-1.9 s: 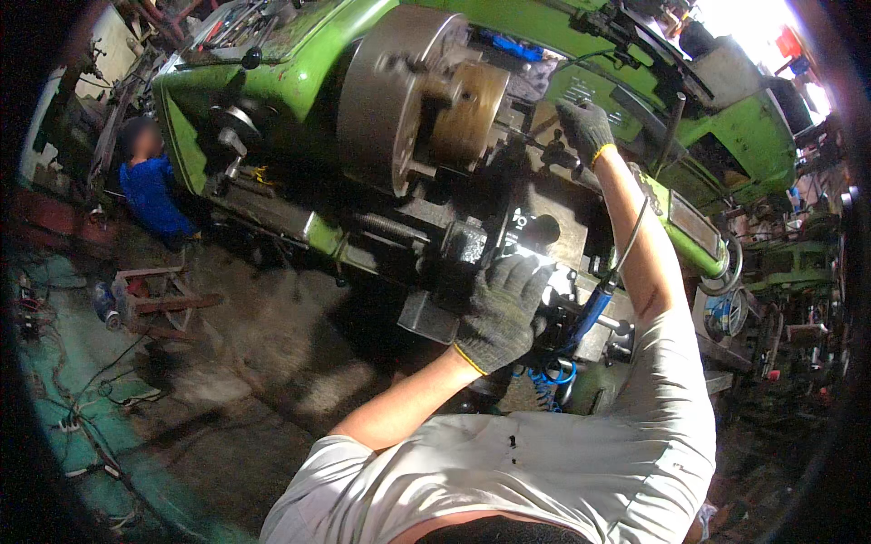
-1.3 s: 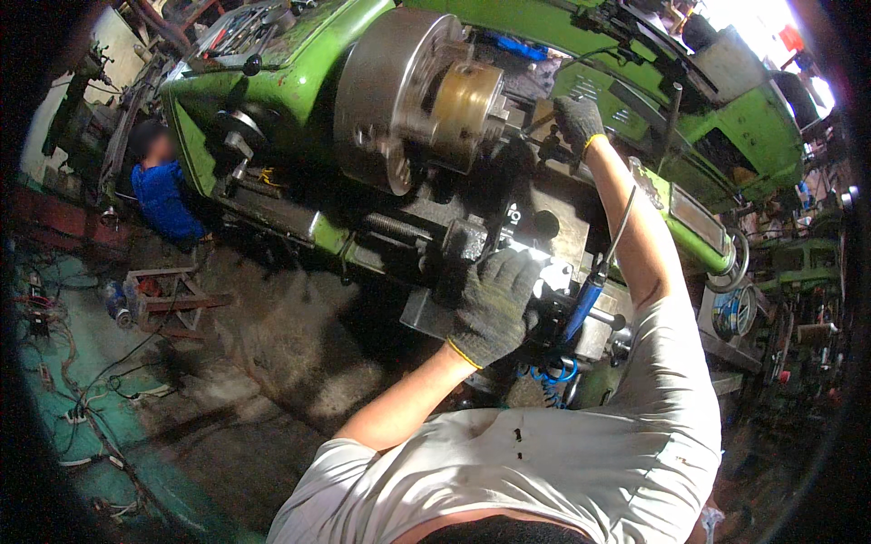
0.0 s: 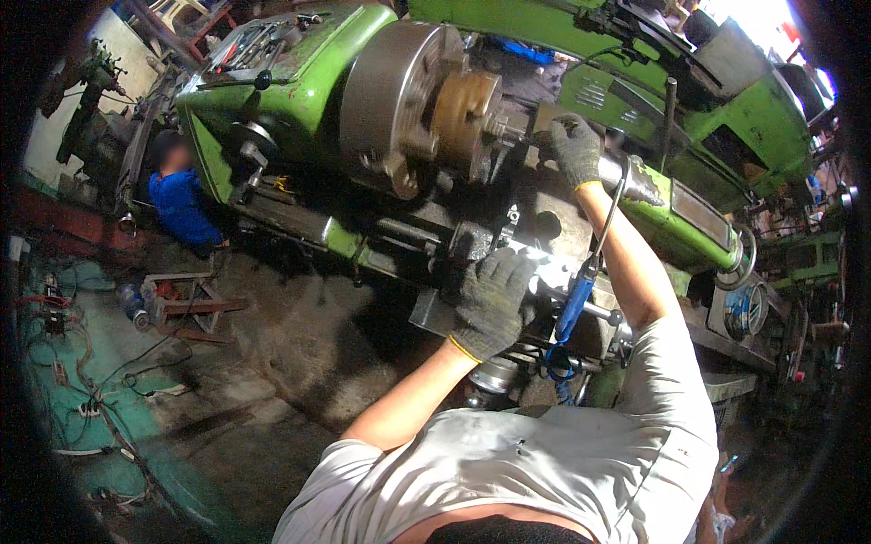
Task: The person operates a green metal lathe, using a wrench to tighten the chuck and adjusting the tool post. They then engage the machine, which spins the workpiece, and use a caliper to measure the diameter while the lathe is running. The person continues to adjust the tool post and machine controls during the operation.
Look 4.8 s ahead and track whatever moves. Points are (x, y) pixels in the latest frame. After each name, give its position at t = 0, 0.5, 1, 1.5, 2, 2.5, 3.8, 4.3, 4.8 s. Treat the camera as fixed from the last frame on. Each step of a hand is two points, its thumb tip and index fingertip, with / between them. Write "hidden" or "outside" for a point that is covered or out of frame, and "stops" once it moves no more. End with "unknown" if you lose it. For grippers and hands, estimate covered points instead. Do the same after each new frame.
small yellow-handled brush: (536, 137) (549, 117) (561, 220) (551, 225) (566, 188) (526, 141) (553, 232) stops
left hand: (531, 304)/(532, 256) (528, 305)/(536, 256) (523, 299)/(532, 256) (526, 300)/(532, 258) (520, 294)/(530, 257) (522, 298)/(526, 260) (430, 304)/(415, 279) (361, 394)/(356, 390) (415, 343)/(410, 338)
right hand: (550, 119)/(556, 115) (560, 113)/(558, 112) (569, 226)/(572, 213) (558, 235)/(558, 222) (587, 185)/(580, 186) (539, 128)/(542, 118) (576, 240)/(577, 210) (608, 263)/(608, 250) (602, 262)/(609, 239)

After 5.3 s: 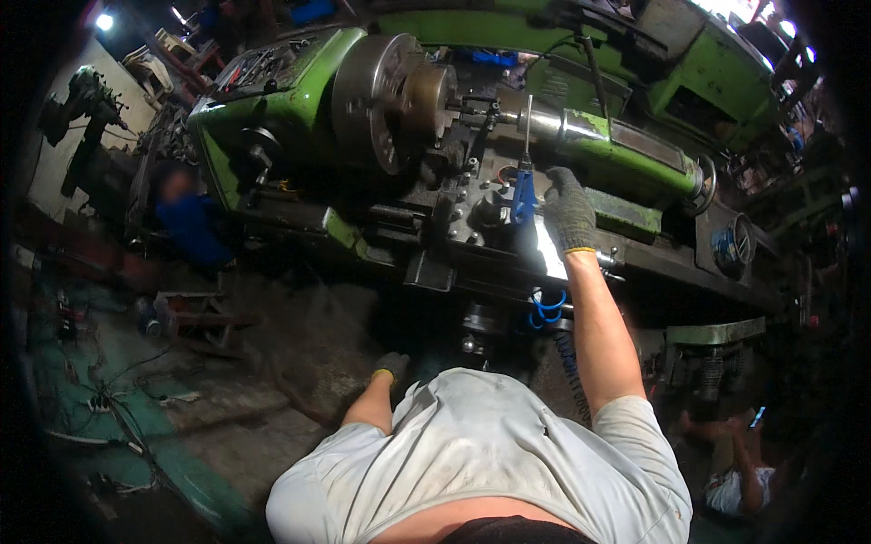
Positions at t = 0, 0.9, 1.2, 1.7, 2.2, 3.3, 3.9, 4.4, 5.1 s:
thin bent lathe control lever with black knob: (355, 248) (355, 248) (353, 237) (354, 246) (358, 258) (359, 265) stops
left hand: (408, 362)/(404, 362) (383, 299)/(379, 297) (360, 254)/(363, 254) (368, 276)/(358, 269) (390, 294)/(374, 288) (379, 297)/(367, 307) (400, 328)/(392, 331) (397, 351)/(391, 358) (395, 334)/(389, 340)
right hand: (555, 187)/(552, 172) (568, 194)/(568, 182) (570, 195)/(568, 183) (504, 239)/(553, 186) (524, 200)/(548, 191) (522, 201)/(549, 190) (513, 196)/(531, 183) (519, 200)/(534, 179) (526, 198)/(536, 180)

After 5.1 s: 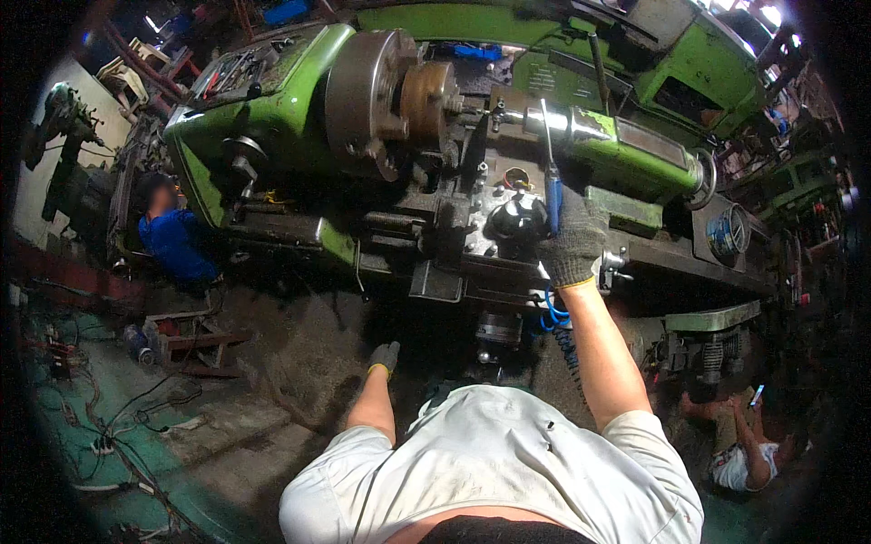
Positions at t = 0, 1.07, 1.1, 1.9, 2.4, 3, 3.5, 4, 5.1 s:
blue air blow gun: (553, 197) (630, 217) (644, 223) (667, 183) (535, 122) (528, 126) (510, 138) (599, 137) (573, 216)
thin bent lathe control lever with black knob: (358, 275) (358, 270) (360, 270) (347, 251) (361, 253) stops
left hand: (399, 343)/(392, 348) (367, 287)/(365, 291) (366, 288)/(366, 292) (338, 271)/(351, 276) (383, 319)/(364, 316) unknown
right hand: (543, 206)/(554, 187) (601, 221)/(622, 198) (616, 221)/(635, 200) (669, 152)/(659, 150) (519, 125)/(522, 123) (516, 132)/(518, 132) (503, 151)/(514, 132) (588, 136)/(580, 128) (551, 182)/(545, 166)

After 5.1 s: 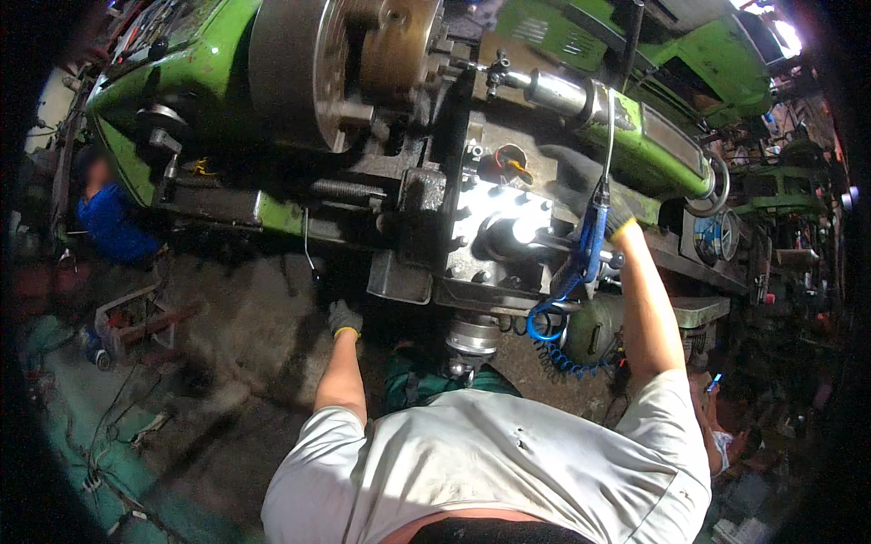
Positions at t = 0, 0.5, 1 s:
small yellow-handled brush: (517, 166) (527, 157) (536, 148)
left hand: (356, 308)/(344, 299) (359, 350)/(355, 351) (365, 328)/(353, 323)
right hand: (557, 176)/(551, 151) (498, 176)/(495, 160) (549, 138)/(549, 135)

